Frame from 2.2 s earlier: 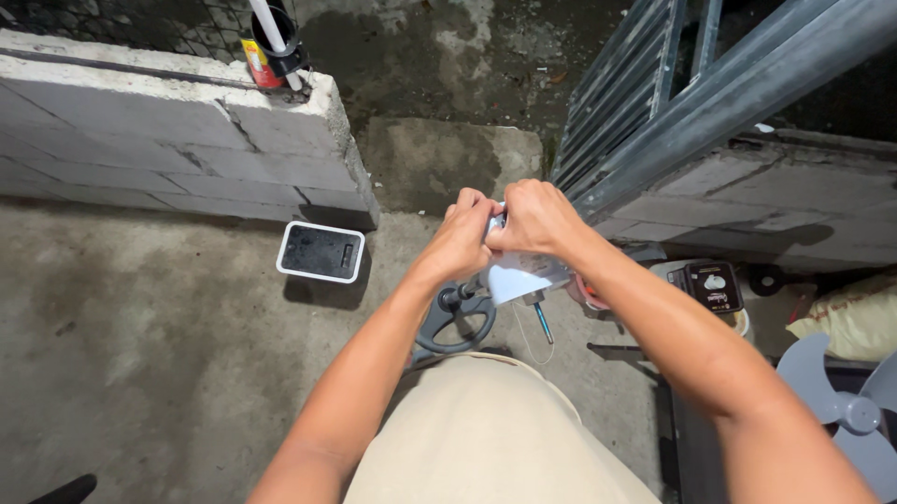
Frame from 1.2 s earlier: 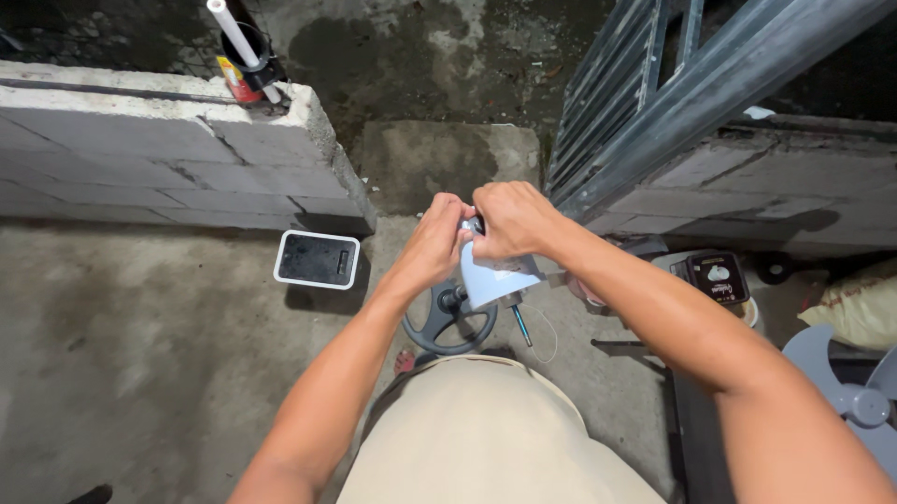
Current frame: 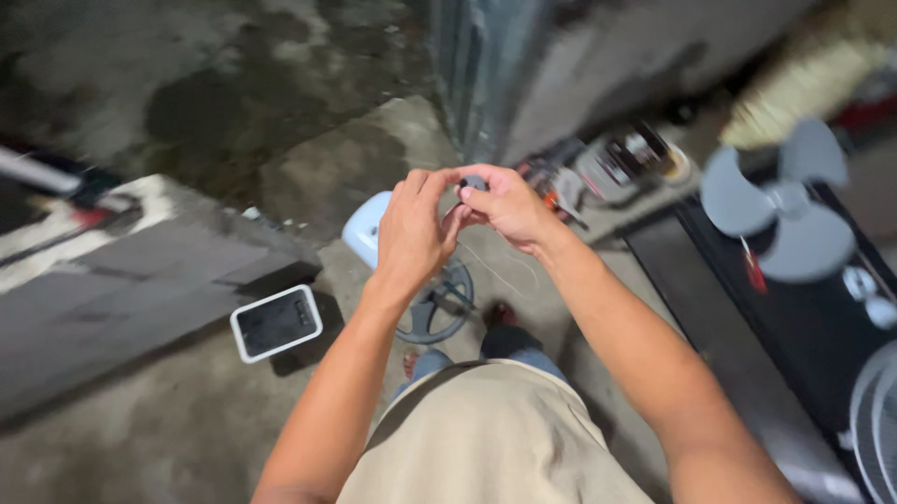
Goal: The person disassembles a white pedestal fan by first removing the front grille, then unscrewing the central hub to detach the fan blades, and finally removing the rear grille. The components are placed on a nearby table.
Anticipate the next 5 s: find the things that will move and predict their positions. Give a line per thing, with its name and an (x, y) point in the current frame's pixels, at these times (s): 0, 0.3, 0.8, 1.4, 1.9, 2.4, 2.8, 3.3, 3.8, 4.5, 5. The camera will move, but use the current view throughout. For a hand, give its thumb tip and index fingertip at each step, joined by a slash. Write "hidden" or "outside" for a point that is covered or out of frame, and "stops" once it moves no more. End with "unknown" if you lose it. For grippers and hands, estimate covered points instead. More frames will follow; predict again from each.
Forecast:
dark gray control knob: (472, 183) (609, 228) (794, 309) (875, 322) outside hidden hidden hidden hidden hidden hidden
left hand: (464, 211)/(456, 176) (607, 260)/(616, 221) (802, 328)/(818, 299) (867, 333)/(892, 309) outside (877, 340)/(880, 323) (878, 335)/(880, 317) outside (748, 276)/(742, 267) (520, 248)/(511, 240) (435, 206)/(425, 200)
right hand: (462, 188)/(449, 176) (598, 239)/(596, 211) (779, 315)/(785, 298) (879, 330)/(894, 318) outside (886, 346)/(875, 349) (895, 348)/outside (881, 303)/(882, 292) (729, 258)/(737, 255) (532, 221)/(540, 213) (450, 183)/(456, 170)

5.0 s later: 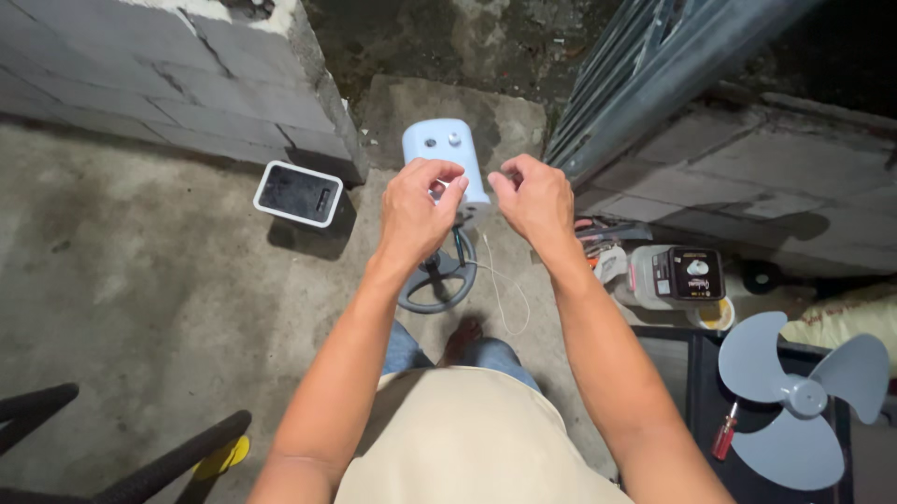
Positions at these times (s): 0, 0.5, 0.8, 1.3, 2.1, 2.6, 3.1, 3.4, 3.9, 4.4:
small white oscillation knob: (454, 139) (454, 139) (451, 110) (446, 112) (443, 108) (446, 110) (448, 93) (471, 89) (468, 119) (510, 140)
pedestal fan body with white motor housing: (446, 164) (449, 159) (443, 158) (436, 160) (436, 159) (439, 161) (443, 167) (448, 174) (448, 173) (424, 180)
left hand: (463, 183)/(458, 173) (453, 145)/(444, 109) (454, 157)/(446, 92) (456, 152)/(447, 94) (453, 151)/(442, 94) (460, 146)/(447, 96) (458, 140)/(449, 105) (455, 160)/(446, 117) (457, 154)/(448, 107) (503, 150)/(507, 134)
right hand: (492, 177)/(506, 169) (460, 134)/(475, 121) (445, 119)/(455, 109) (441, 114)/(451, 111) (435, 107)/(452, 110) (444, 110)/(454, 110) (434, 90)/(449, 91) (460, 94)/(471, 98) (465, 123)/(473, 121) (507, 147)/(510, 141)

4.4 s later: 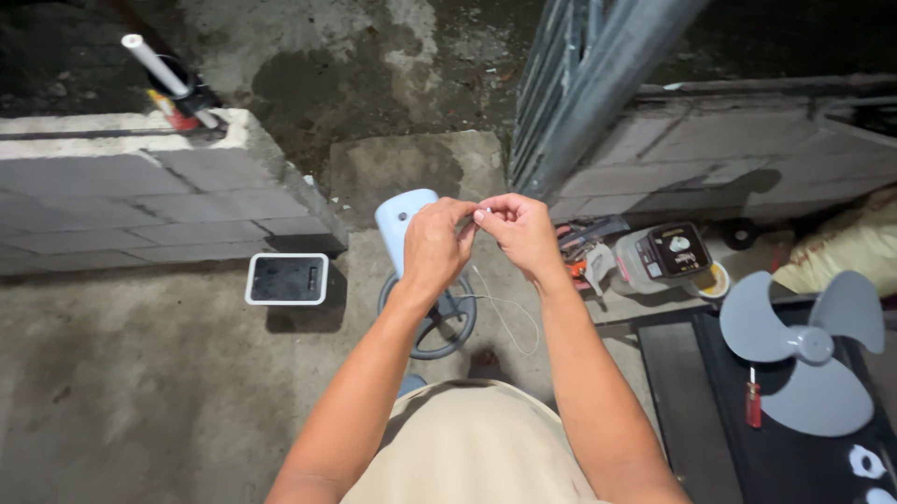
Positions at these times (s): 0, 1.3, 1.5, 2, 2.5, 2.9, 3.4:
small white oscillation knob: (481, 213) (715, 384) (761, 416) outside outside outside outside
left hand: (477, 223)/(476, 208) (709, 393)/(726, 378) (752, 424)/(765, 411) (866, 499)/(883, 496) outside outside outside
right hand: (478, 215)/(479, 208) (706, 384)/(711, 372) (752, 420)/(755, 408) outside/(871, 499) outside outside outside

